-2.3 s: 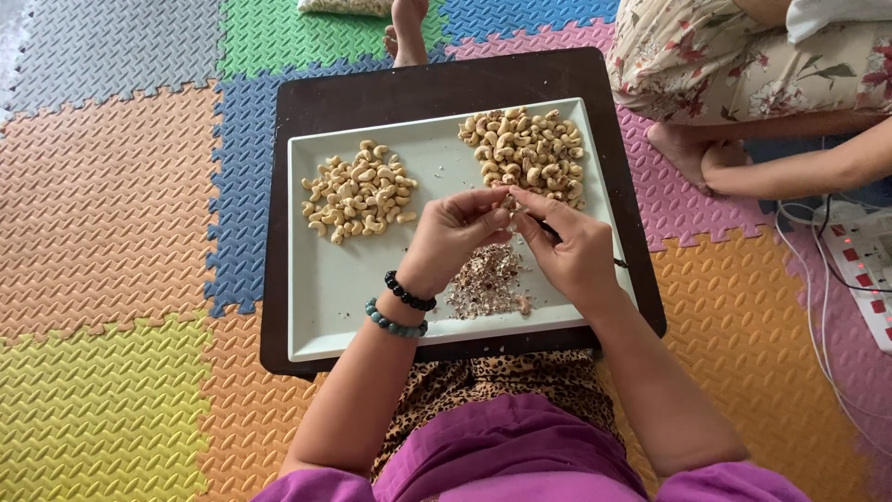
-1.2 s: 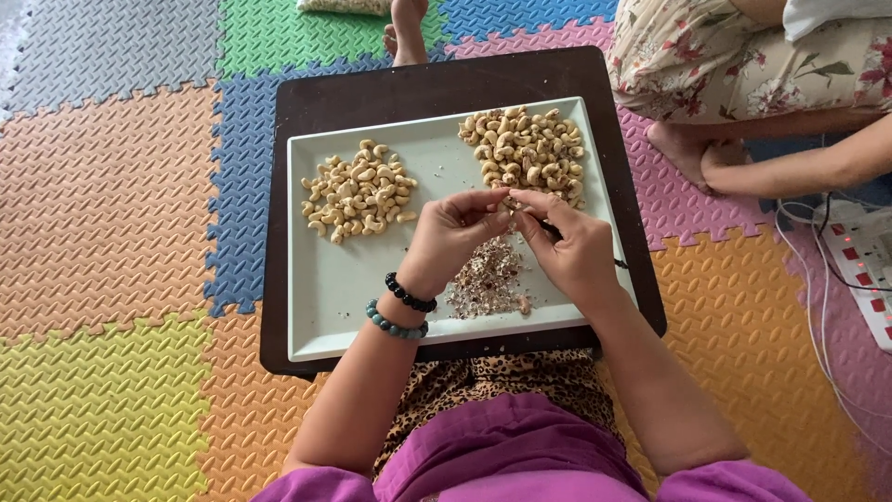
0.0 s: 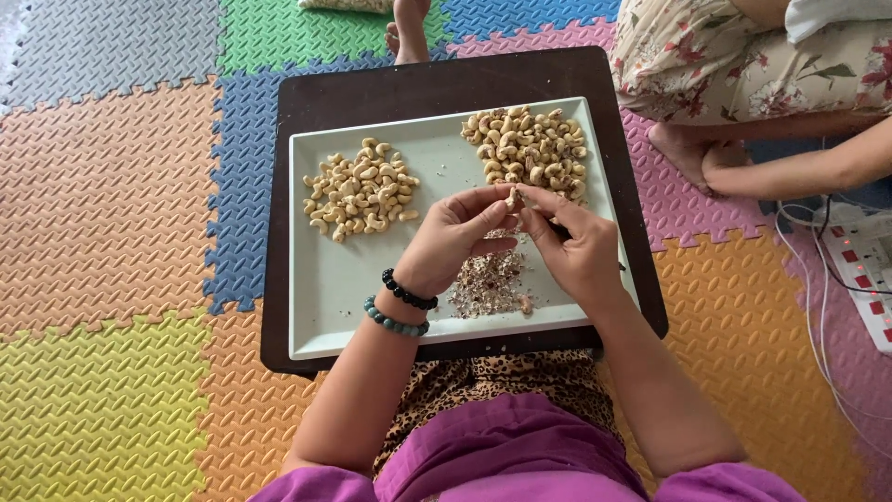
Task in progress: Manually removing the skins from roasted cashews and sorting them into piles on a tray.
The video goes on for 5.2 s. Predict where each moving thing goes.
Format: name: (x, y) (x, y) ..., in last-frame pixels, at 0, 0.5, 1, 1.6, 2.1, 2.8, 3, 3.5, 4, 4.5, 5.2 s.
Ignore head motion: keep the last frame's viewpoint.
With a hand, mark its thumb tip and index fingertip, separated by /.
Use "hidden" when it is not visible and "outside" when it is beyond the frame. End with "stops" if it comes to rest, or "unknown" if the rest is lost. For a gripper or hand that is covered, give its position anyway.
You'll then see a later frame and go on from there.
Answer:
small black-handled knife: (557, 229) (560, 233) (561, 227) (561, 235) (561, 232) (554, 234) (553, 232) (560, 231) (575, 226) (577, 229) (564, 230)
left hand: (500, 203)/(509, 191) (501, 207)/(508, 194) (508, 208)/(508, 187) (511, 210)/(504, 188) (519, 219)/(507, 197) (495, 200)/(506, 192) (496, 203)/(506, 194) (499, 208)/(504, 197) (489, 194)/(484, 188) (490, 180)/(482, 173) (510, 210)/(511, 179)
right hand: (522, 210)/(520, 192) (524, 208)/(521, 196) (526, 208)/(524, 193) (528, 210)/(521, 201) (527, 212)/(520, 198) (524, 212)/(519, 195) (517, 212)/(514, 194) (540, 206)/(530, 193) (551, 196)/(544, 184) (543, 200)/(537, 187) (532, 204)/(524, 190)

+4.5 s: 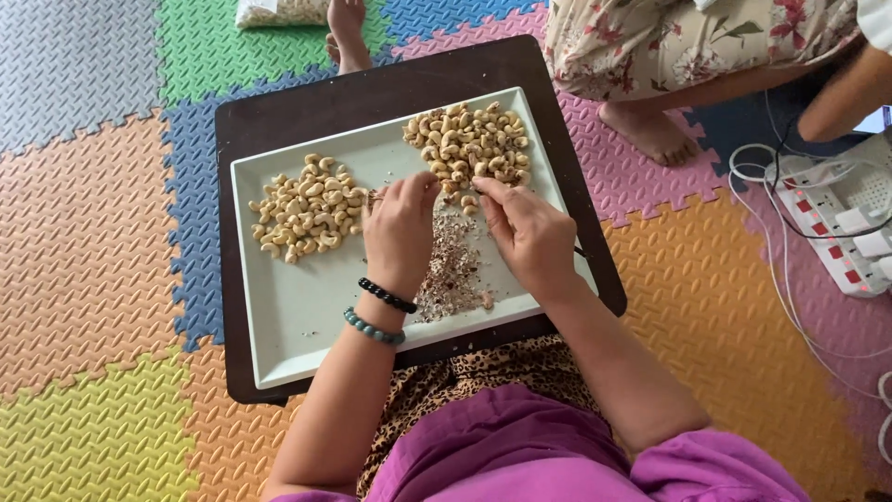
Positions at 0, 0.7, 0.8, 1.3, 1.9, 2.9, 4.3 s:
small black-handled knife: (524, 223) (510, 226) (505, 227) (504, 226) (505, 227) (503, 221) (512, 226)
left hand: (438, 184)/(431, 177) (459, 212)/(457, 181) (455, 209)/(454, 178) (458, 210)/(453, 188) (461, 208)/(455, 181) (462, 208)/(455, 183) (465, 212)/(460, 198)
right hand: (488, 198)/(480, 186) (477, 204)/(467, 191) stops

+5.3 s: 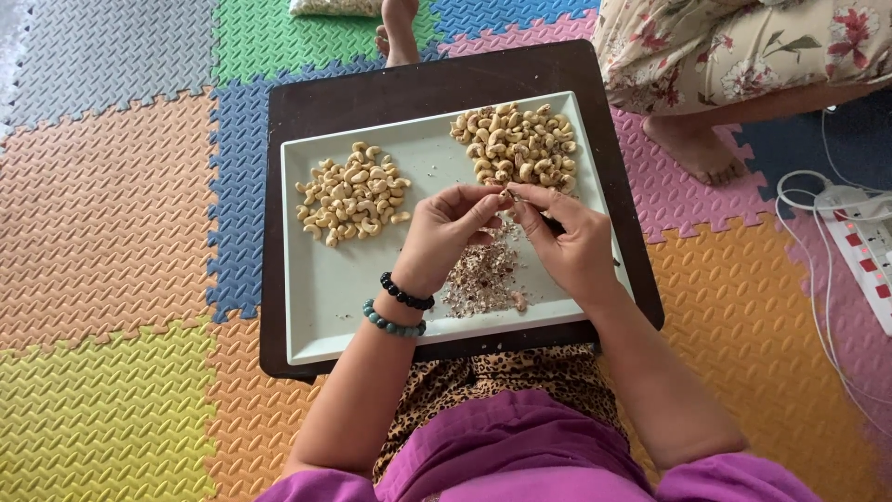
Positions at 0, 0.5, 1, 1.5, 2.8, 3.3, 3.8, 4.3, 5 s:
cashew nut: (505, 195) (505, 197) (505, 198) (504, 201) (498, 194) (503, 203) (488, 186) (492, 190) hidden
left hand: (494, 199)/(497, 193) (498, 208)/(494, 191) (499, 209)/(492, 192) (501, 211)/(492, 191) (493, 204)/(490, 183) (506, 216)/(496, 195) (481, 186)/(492, 190) (483, 189)/(492, 185) (423, 161)/(436, 159)
right hand: (511, 201)/(509, 188) (511, 203)/(511, 192) (508, 206)/(511, 193) (506, 208)/(509, 190) (516, 207)/(523, 187) (509, 212)/(505, 196) (534, 194)/(532, 174) (526, 198)/(522, 183) (524, 202)/(521, 191)

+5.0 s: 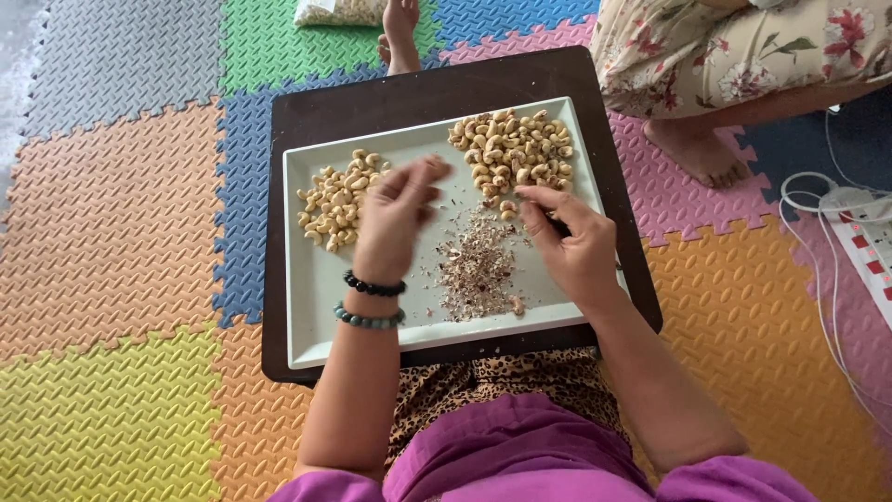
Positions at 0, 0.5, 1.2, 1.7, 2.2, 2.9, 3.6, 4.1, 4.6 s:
cashew nut: hidden (495, 192) (502, 196) (505, 201) (501, 204) (506, 193) (436, 181) stops
left hand: (423, 165)/(436, 163) (486, 196)/(491, 185) (492, 205)/(493, 193) (500, 209)/(500, 185) (484, 192)/(498, 185) (485, 196)/(496, 183) (500, 204)/(504, 199) (495, 192)/(499, 177) (488, 200)/(492, 183)
right hand: (523, 204)/(519, 194) (507, 204)/(504, 192) (505, 205)/(506, 190) (508, 207)/(506, 199) (513, 207)/(511, 198) (529, 204)/(518, 191) (543, 201)/(536, 181) (534, 205)/(526, 188) (518, 202)/(515, 186)

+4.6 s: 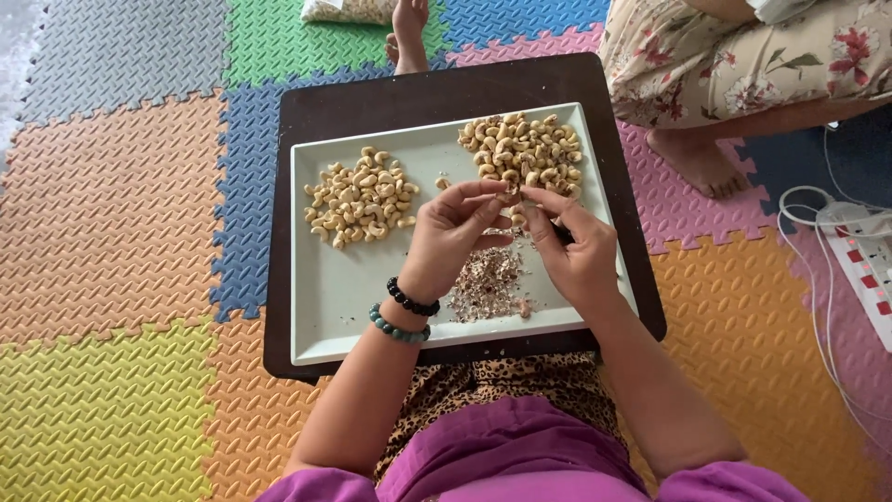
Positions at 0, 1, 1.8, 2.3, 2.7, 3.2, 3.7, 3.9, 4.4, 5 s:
cashew nut: (509, 190) (510, 207) stops
left hand: (494, 202)/(498, 186) (507, 223)/(507, 190) (505, 215)/(503, 200) (509, 219)/(507, 196) (506, 215)/(502, 194) (506, 218)/(509, 201) (501, 221)/(507, 206) (502, 214)/(507, 193) stops

